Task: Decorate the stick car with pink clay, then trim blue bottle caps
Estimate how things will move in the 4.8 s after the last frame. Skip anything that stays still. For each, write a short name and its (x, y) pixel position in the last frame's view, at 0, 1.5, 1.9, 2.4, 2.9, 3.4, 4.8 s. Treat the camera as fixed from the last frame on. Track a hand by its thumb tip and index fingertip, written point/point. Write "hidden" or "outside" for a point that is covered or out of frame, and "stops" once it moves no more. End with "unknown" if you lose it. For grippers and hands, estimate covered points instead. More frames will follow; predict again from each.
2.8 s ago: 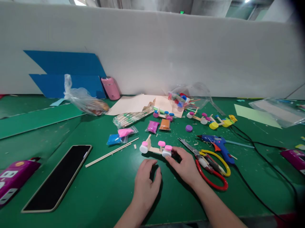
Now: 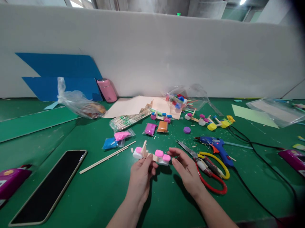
stick car with pink clay and white wheels: (152, 156) (152, 157) (152, 158) (150, 156) (150, 156) (152, 146) (170, 118)
magenta clay packet: (150, 129) (150, 129) (150, 129) (150, 129) (150, 129) (150, 129) (145, 123)
left hand: (154, 154)/(155, 162) (156, 157)/(157, 164) (156, 157)/(157, 164) (152, 155)/(153, 162) (152, 154)/(154, 162) (153, 161)/(157, 164) (164, 136)/(164, 128)
right hand: (173, 160)/(170, 151) (168, 159)/(166, 153) (168, 158)/(166, 153) (166, 166)/(165, 152) (161, 165)/(159, 159) (164, 153)/(161, 147) (176, 125)/(177, 122)

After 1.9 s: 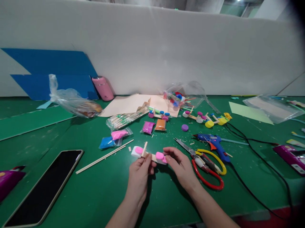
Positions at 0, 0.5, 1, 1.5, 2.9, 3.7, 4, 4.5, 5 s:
stick car with pink clay and white wheels: (149, 156) (148, 154) (148, 154) (150, 145) (168, 117) (155, 120) stops
magenta clay packet: (148, 127) (148, 127) (148, 127) (148, 127) (141, 121) (131, 126) stops
orange clay packet: (161, 125) (161, 125) (161, 125) (161, 125) (158, 121) (151, 129) stops
left hand: (153, 155)/(154, 162) (150, 153)/(151, 160) (150, 152)/(152, 160) (150, 160)/(155, 162) (162, 134)/(162, 126) (158, 138)/(156, 131) stops
right hand: (166, 156)/(163, 151) (164, 164)/(163, 150) (159, 163)/(157, 157) (162, 151)/(159, 145) (174, 123)/(175, 120) (163, 122)/(163, 119) (162, 121)/(163, 118) (164, 122)/(165, 118) (168, 116)/(168, 112)

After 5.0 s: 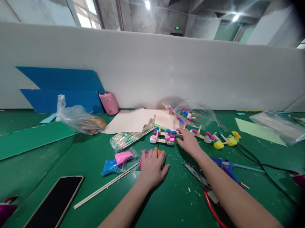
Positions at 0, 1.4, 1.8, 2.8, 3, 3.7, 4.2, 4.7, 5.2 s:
red bottle cap: hidden hidden hidden hidden hidden hidden hidden (193, 125) (168, 176)
blue bottle cap: hidden hidden hidden hidden hidden hidden hidden (199, 123) (176, 174)
left hand: (168, 165)/(165, 154) (174, 159)/(169, 149) (172, 172)/(172, 161) (121, 181)/(121, 181) (117, 184)/(118, 185) (171, 186)/(175, 181) (169, 186)/(173, 179) (170, 186)/(173, 181) (165, 176)/(168, 169)
right hand: (176, 136)/(176, 131) (209, 171)/(206, 160) (239, 198)/(236, 186) (207, 193)/(205, 181) (200, 187)/(197, 176) (180, 117)/(180, 114) (180, 121)/(180, 119) (198, 122)/(199, 123) (179, 173)/(173, 170)

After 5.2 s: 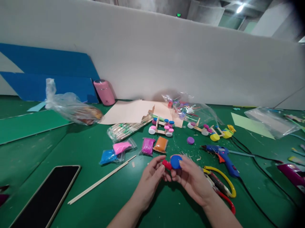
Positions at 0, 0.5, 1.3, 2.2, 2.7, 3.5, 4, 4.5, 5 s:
red bottle cap: (167, 165) (156, 160) (192, 132) hidden hidden hidden hidden hidden hidden
blue bottle cap: (176, 162) (170, 178) (164, 184) hidden hidden hidden hidden hidden hidden
blue bottle cap: hidden hidden hidden hidden (196, 112) (180, 148) (166, 182) stops
left hand: (164, 165)/(167, 158) (163, 162)/(158, 153) (174, 185)/(172, 163) (166, 180)/(171, 176) (168, 180)/(173, 174) (169, 182)/(172, 171) (168, 181)/(170, 166) stops
right hand: (178, 161)/(172, 159) (171, 184)/(168, 171) (188, 139)/(189, 138) (182, 114)/(184, 111) (197, 109)/(193, 110) (190, 123)/(188, 122) (185, 111)/(186, 109) (186, 113)/(186, 111) (184, 114)/(184, 112)

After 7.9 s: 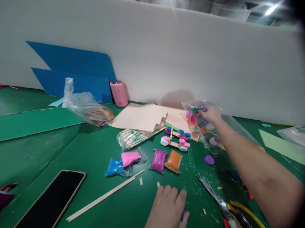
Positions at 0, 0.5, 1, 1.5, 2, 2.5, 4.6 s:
clear bag of bottle caps: (204, 120) (207, 125) (207, 125) (209, 117) (211, 126) stops
blue bottle cap: (183, 217) (183, 217) (183, 217) (183, 217) (183, 217) (176, 213) (174, 208)
blue bottle cap: hidden (218, 134) (205, 168) (199, 125) (202, 132) (189, 210) (179, 216)
blue bottle cap: hidden hidden (215, 174) (211, 187) (206, 203) (199, 222) (195, 219)
left hand: (184, 214)/(185, 192) (188, 215)/(189, 196) (189, 216)/(190, 196) (188, 217)/(190, 198) (189, 217)/(190, 197) (180, 217)/(181, 198) (177, 227)/(181, 199)
right hand: (201, 110)/(201, 109) (216, 131)/(213, 133) (204, 174)/(202, 164) (197, 127)/(197, 124) (199, 134)/(198, 130) (190, 225)/(186, 203) unknown

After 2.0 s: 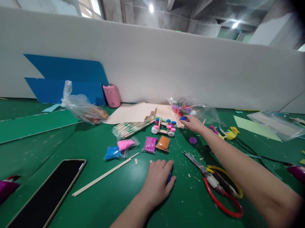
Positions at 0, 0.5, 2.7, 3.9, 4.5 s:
blue bottle cap: hidden hidden (157, 178) (151, 172) hidden
blue bottle cap: (169, 177) (163, 175) (162, 172) (162, 172) (158, 162)
blue bottle cap: (183, 118) (173, 171) (166, 178) (166, 178) hidden
blue bottle cap: (186, 165) (181, 179) (179, 177) (179, 178) (175, 174)
left hand: (174, 178)/(175, 165) (168, 179)/(168, 167) (165, 185)/(167, 166) (155, 177)/(161, 161) (158, 166)/(162, 157)
right hand: (181, 121)/(181, 118) (174, 180)/(170, 166) unknown

